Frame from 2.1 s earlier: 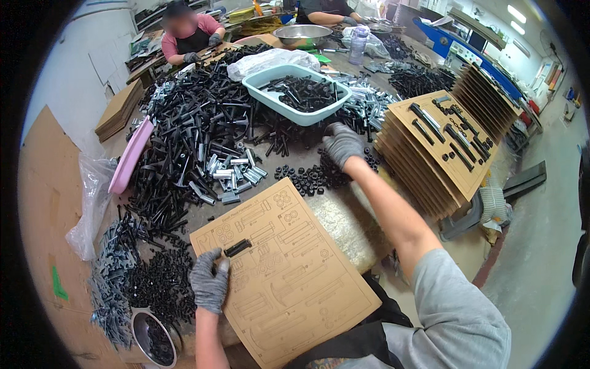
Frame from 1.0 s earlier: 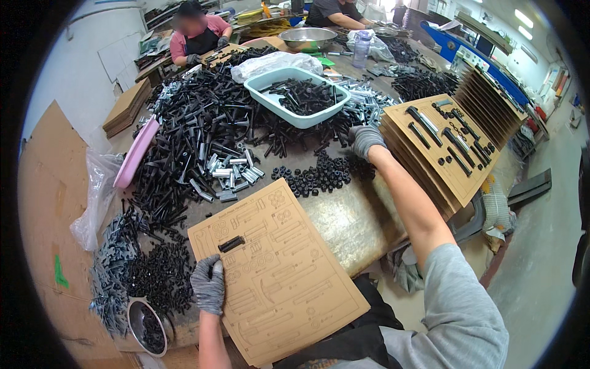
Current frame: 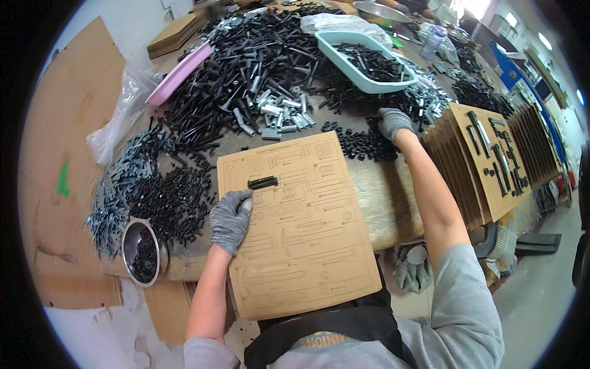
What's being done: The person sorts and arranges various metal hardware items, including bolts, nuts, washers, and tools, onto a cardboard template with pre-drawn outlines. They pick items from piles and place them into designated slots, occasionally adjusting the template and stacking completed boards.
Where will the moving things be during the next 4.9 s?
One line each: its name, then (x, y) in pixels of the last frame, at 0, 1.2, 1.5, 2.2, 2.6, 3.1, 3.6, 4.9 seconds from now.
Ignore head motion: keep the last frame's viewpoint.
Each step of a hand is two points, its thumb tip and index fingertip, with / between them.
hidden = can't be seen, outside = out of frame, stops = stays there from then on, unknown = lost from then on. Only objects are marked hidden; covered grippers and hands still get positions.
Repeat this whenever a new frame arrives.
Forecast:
pair of black bolts: hidden (294, 197) (290, 178) stops
bunch of small black screws: hidden hidden hidden hidden hidden (225, 195) (281, 219) (289, 194)
left hand: (247, 203)/(246, 195) (284, 202)/(280, 192) (262, 190)/(257, 175) (241, 191)/(236, 178) (200, 213)/(190, 205) (229, 192)/(229, 192) (260, 216)/(262, 208) (288, 200)/(284, 194)
right hand: (378, 123)/(379, 114) (303, 200)/(302, 190) (294, 181)/(293, 172) (299, 181)/(295, 165) (345, 177)/(344, 168) (347, 176)/(346, 170) (309, 207)/(309, 200) (300, 195)/(298, 190)

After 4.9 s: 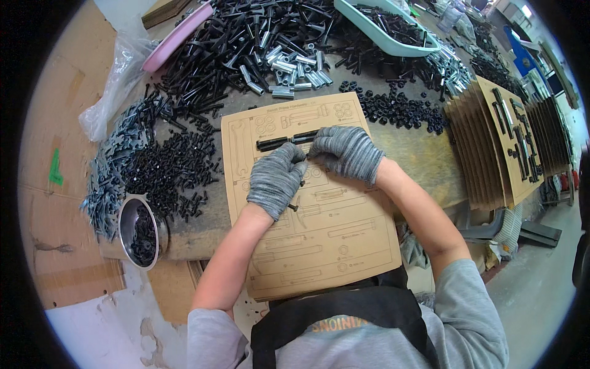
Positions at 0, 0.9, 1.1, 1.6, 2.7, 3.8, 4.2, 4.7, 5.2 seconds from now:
bunch of small black screws: hidden hidden hidden hidden hidden hidden (270, 171) (273, 165) (258, 167)
left hand: (304, 165)/(299, 158) (293, 198)/(288, 193) (293, 169)/(290, 161) (304, 167)/(300, 147) (310, 162)/(304, 148) (209, 210)/(207, 207) (253, 185)/(250, 177) (198, 205)/(194, 203) (255, 178)/(246, 174)
right hand: (318, 159)/(317, 154) (306, 179)/(309, 171) (308, 146)/(306, 141) (316, 158)/(315, 151) (317, 153)/(317, 147) (220, 188)/(219, 182) (279, 165)/(278, 162) (214, 189)/(211, 186) (257, 167)/(262, 161)

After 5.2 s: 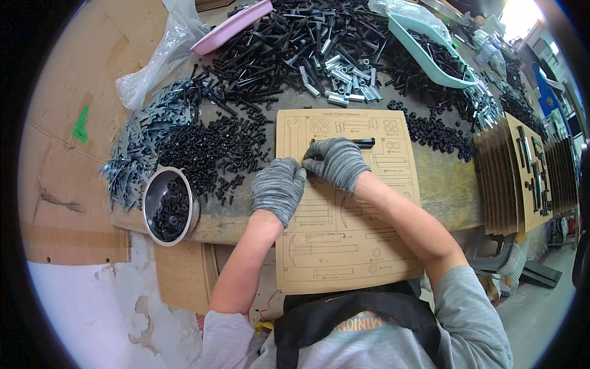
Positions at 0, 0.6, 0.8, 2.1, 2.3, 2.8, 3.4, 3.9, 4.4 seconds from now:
bunch of small black screws: (305, 164) (320, 162) stops
left hand: (302, 173)/(293, 168) (318, 171)/(313, 157) (318, 170)/(315, 156) (317, 174)/(306, 163) (241, 152)/(236, 148) (168, 137)/(166, 124) (159, 112)/(154, 110) (170, 134)/(172, 124) (160, 135)/(160, 126)
right hand: (307, 163)/(310, 159) (329, 161)/(329, 156) (328, 162)/(328, 155) (333, 175)/(336, 171) (311, 201)/(313, 197) (303, 210)/(304, 205) (301, 213)/(302, 208) stops

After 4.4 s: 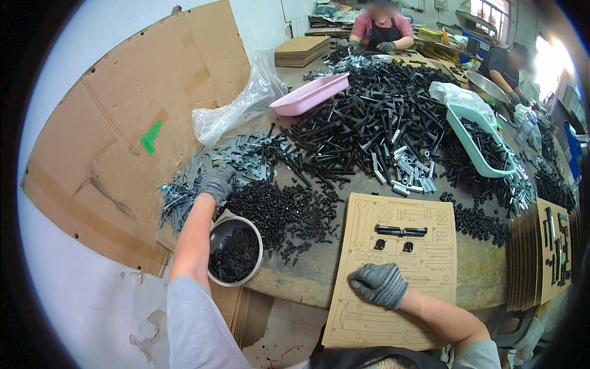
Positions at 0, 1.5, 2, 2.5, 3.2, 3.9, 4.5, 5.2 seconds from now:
flat silver wrench: hidden (353, 232) (380, 292) (383, 276) (393, 278) (361, 223) stops
flat silver wrench: hidden (352, 232) (390, 283) (379, 291) (404, 294) (403, 291) (403, 291) (365, 299)
left hand: (229, 181)/(231, 172) (337, 216)/(336, 205) (384, 282)/(382, 283) (377, 270)/(386, 266) (397, 281)/(400, 277) (361, 248)/(346, 240) (362, 245)/(346, 239) (305, 216)/(303, 216)
right hand: (353, 285)/(352, 281) (365, 239)/(355, 231) (402, 290)/(400, 288) (389, 289)/(394, 273) (398, 271)/(396, 264) (365, 202)/(365, 204) (383, 225)/(389, 222) (376, 301)/(376, 293)

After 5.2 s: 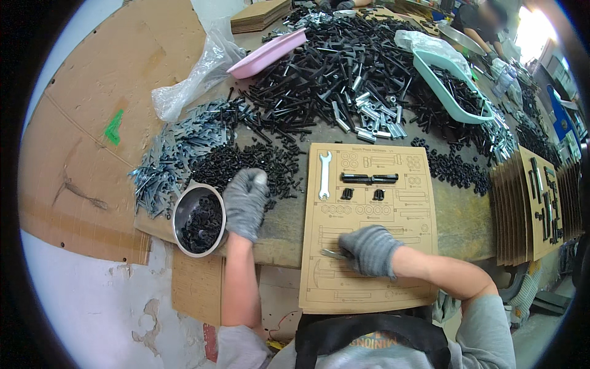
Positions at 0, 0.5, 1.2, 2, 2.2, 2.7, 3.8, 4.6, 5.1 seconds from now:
flat silver wrench: (339, 256) (299, 220) (250, 174) stops
long black hex bolt: hidden hidden hidden (377, 252) (382, 227) (410, 190) stops
long black hex bolt: hidden hidden hidden hidden (433, 212) (406, 203) (414, 199) stops
long black hex bolt: hidden hidden hidden (405, 240) (405, 243) (405, 243) (394, 233) (413, 211) (414, 212)
long black hex bolt: hidden hidden hidden (372, 262) (368, 268) (368, 268) (368, 268) (368, 268) (352, 294)
left hand: (264, 173)/(263, 173) (289, 131)/(284, 116) (232, 144)/(229, 143) (363, 262)/(363, 251) (367, 235)/(365, 224) (395, 192)/(394, 184) (388, 189)/(393, 184) (392, 214)/(391, 207) (335, 285)/(334, 273)
right hand: (351, 256)/(350, 247) (303, 135)/(302, 125) (294, 128)/(294, 128) (408, 240)/(407, 233) (430, 216)/(432, 210) (419, 203)/(422, 198) (396, 238)/(392, 220) (427, 218)/(430, 207) (366, 298)/(362, 290)

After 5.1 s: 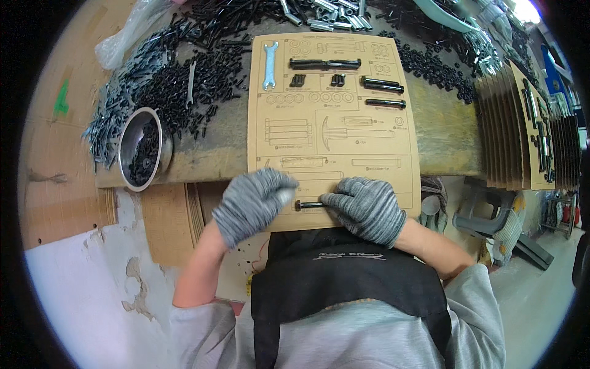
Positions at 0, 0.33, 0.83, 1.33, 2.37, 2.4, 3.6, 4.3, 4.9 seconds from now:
silver metal sleeve: hidden hidden hidden (338, 37) (358, 121) stops
black T-shaped anchor bolt: hidden hidden hidden hidden hidden hidden (468, 48) (353, 146) (360, 142)
black T-shaped anchor bolt: hidden hidden hidden hidden hidden hidden hidden (259, 14) (293, 178)
left hand: (293, 193)/(292, 179) (295, 215)/(290, 199) (283, 34)/(284, 28) (326, 53)/(328, 49) (307, 16)/(287, 16) (305, 14)/(291, 16) outside (253, 24)/(258, 19) (257, 177)/(253, 157)
right hand: (334, 209)/(327, 199) (328, 212)/(324, 198) (400, 123)/(399, 115) (436, 122)/(436, 119) (435, 122)/(434, 120) (435, 123)/(435, 120) (466, 53)/(447, 43) (363, 157)/(360, 144) (329, 183)/(323, 170)

